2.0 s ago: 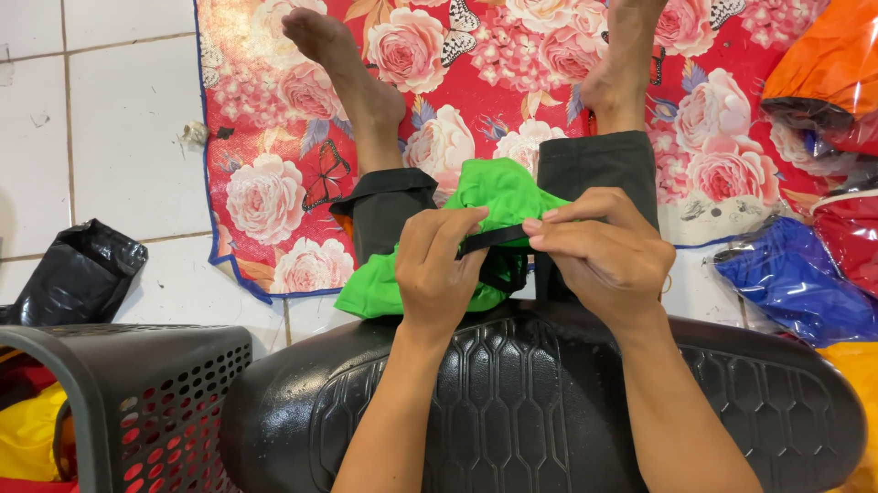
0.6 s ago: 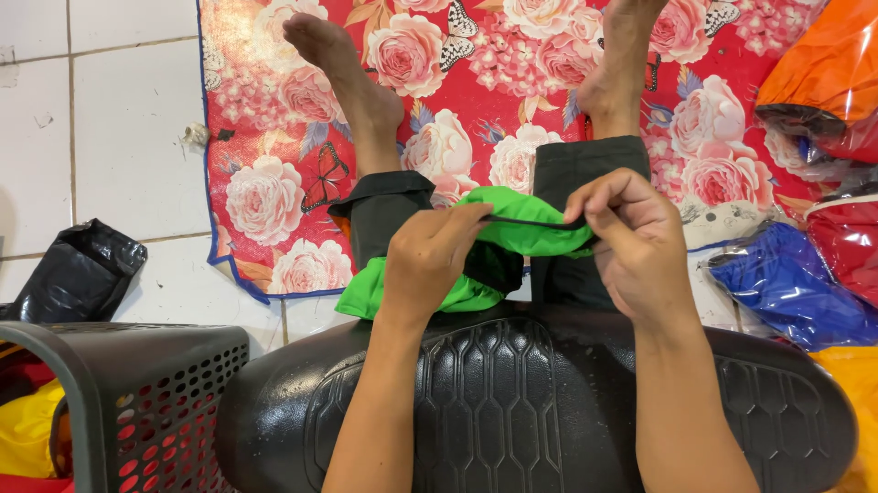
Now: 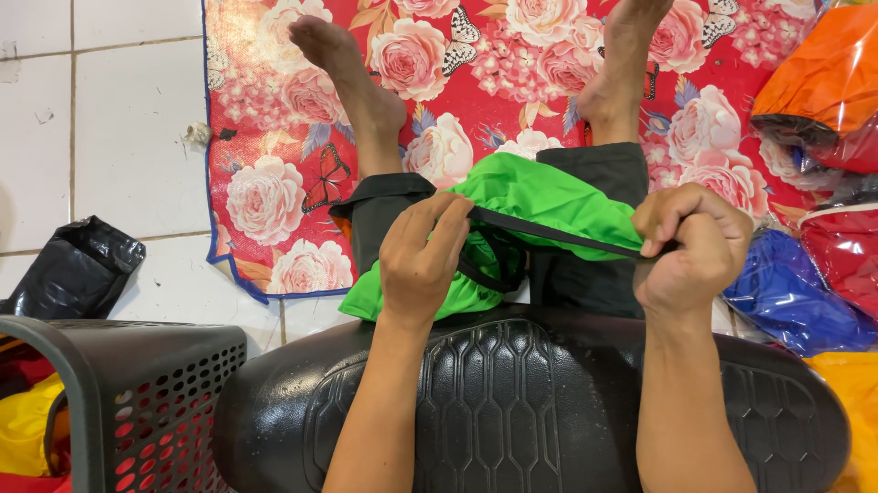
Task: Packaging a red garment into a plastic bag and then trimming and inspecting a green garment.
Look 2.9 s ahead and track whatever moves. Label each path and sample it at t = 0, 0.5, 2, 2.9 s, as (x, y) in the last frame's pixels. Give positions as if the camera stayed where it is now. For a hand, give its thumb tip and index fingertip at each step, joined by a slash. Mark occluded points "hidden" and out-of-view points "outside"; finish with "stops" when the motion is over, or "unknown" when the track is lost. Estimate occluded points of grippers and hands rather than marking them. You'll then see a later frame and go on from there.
green garment with black trim: (494, 230) (504, 250) (474, 235) (440, 270)
left hand: (461, 215)/(465, 201) (489, 253)/(498, 249) (438, 221)/(436, 193) (473, 245)/(489, 257)
right hand: (676, 225)/(667, 238) (646, 190)/(633, 187) (610, 227)/(610, 252) (542, 249)/(531, 232)

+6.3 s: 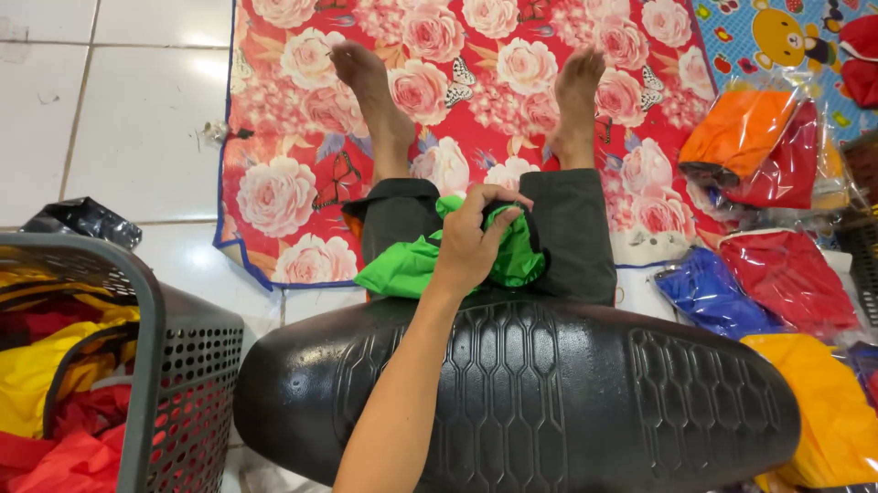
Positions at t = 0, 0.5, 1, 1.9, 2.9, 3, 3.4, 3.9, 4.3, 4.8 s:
green garment with black trim: (453, 253) (447, 245) (442, 251) (442, 242) (460, 229) (461, 229) (467, 228) (470, 228) (471, 229) (478, 228)
black-handled scissors: hidden hidden hidden (537, 247) (527, 263) (528, 263) (528, 268) (529, 266) (531, 268) (597, 228)
left hand: (520, 207)/(515, 200) (528, 213)/(523, 200) (532, 223)/(525, 208) (499, 241)/(496, 221) (504, 240)/(505, 221) (504, 240)/(505, 221) (510, 242)/(509, 224) (510, 243)/(511, 226) (512, 245)/(512, 226) (506, 232)/(507, 215)

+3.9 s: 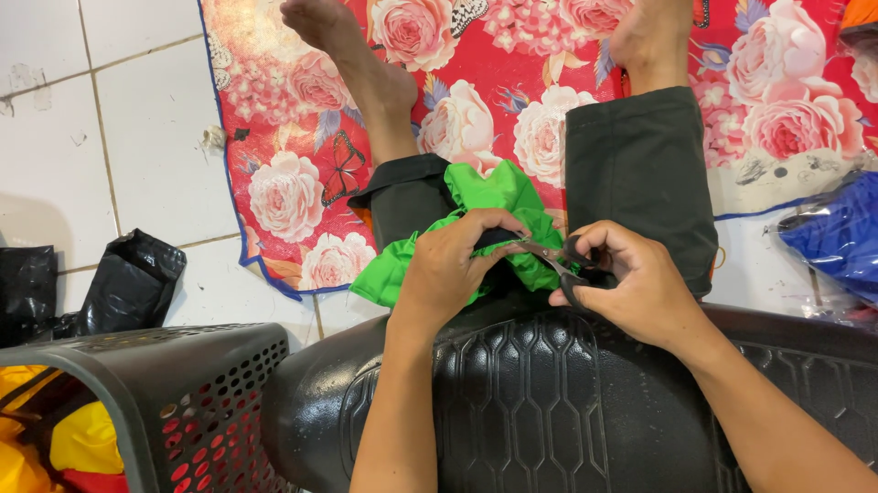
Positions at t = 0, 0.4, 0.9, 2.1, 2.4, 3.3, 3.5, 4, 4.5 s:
green garment with black trim: (462, 233) (464, 233) (473, 230) (482, 234) (479, 242) (485, 230) (491, 228) (486, 233) (472, 237)
black-handled scissors: (557, 257) (561, 259) (672, 171) hidden hidden (705, 212) stops
left hand: (520, 243)/(517, 223) (523, 244)/(518, 223) (512, 229)/(511, 208) (516, 211)/(532, 211) (519, 213)/(532, 208) (511, 233)/(525, 204) (480, 216)/(497, 199) (480, 231)/(496, 248) (523, 249)/(519, 259)
right hand: (555, 299)/(579, 266) (559, 298)/(581, 271) (659, 200)/(696, 203) (727, 195)/(728, 196) (724, 186)/(723, 184) (563, 219)/(558, 217) (582, 214)/(572, 210) (597, 226)/(583, 240) (576, 228)/(571, 232)

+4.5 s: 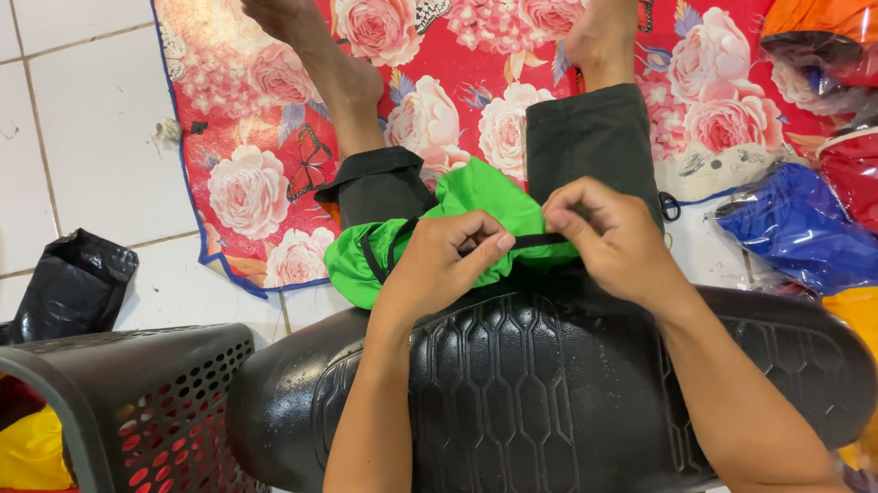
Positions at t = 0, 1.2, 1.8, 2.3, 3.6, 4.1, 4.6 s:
left hand: (503, 241)/(499, 252) (455, 216)/(454, 208) (461, 216)/(445, 204) (482, 224)/(465, 204) (492, 219)/(497, 168) (499, 210)/(490, 174) (493, 202)/(484, 168)
right hand: (553, 220)/(549, 225) (561, 235)/(556, 251) (581, 202)/(586, 234) (558, 205)/(556, 216) (678, 179)/(676, 170) (672, 205)/(679, 189) (678, 200)/(671, 193)

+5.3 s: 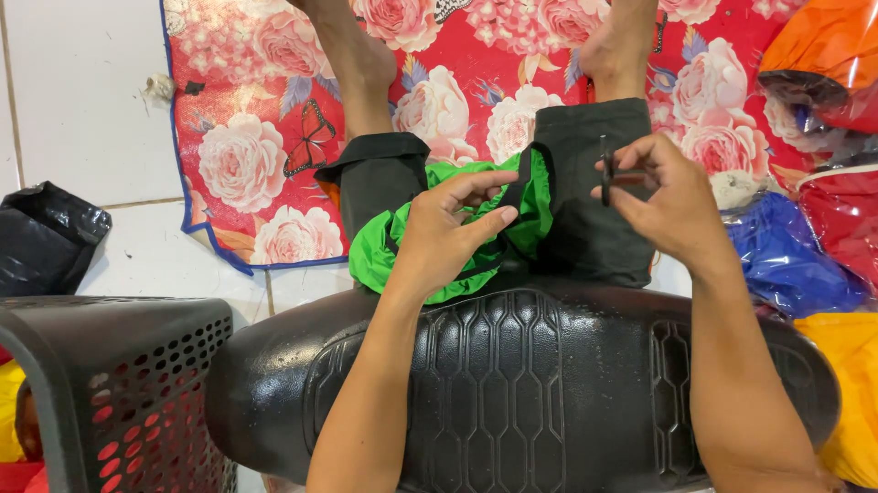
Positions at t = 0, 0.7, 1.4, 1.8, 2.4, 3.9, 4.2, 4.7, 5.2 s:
green garment with black trim: (453, 226) (449, 232) (446, 232) (443, 233) (435, 233) (435, 235) (435, 236) (455, 225) (451, 225)
black-handled scissors: (605, 170) (541, 209) (536, 208) stops
left hand: (509, 220)/(511, 180) (485, 218)/(493, 186) (481, 219)/(490, 186) (477, 219)/(487, 187) (468, 219)/(480, 190) (472, 218)/(481, 183) stops
right hand: (605, 195)/(628, 174) (562, 250)/(585, 209) (565, 238)/(573, 204) (568, 236)/(572, 205) (562, 233)/(562, 210) (564, 239)/(573, 209) (567, 240)/(570, 213) (548, 227)/(560, 215) (557, 229)/(569, 223)

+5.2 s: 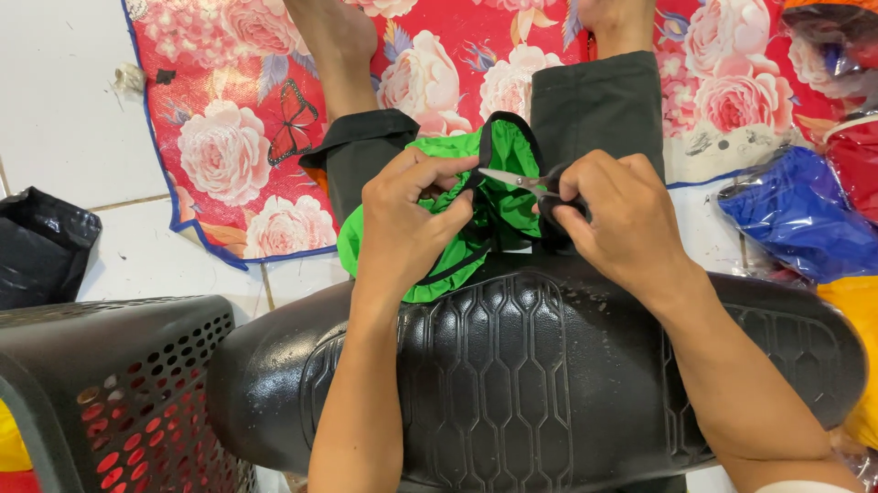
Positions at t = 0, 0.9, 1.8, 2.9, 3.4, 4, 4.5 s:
left hand: (466, 194)/(473, 157) (459, 188)/(478, 155) (462, 195)/(480, 162) (473, 194)/(470, 159) (473, 188)/(472, 156) (487, 194)/(481, 162) (477, 191)/(470, 162)
right hand: (557, 205)/(569, 199) (549, 221)/(569, 193) (563, 203)/(560, 190) (567, 204)/(577, 179) (573, 204)/(570, 177) (542, 227)/(568, 190) (565, 221)/(581, 176)

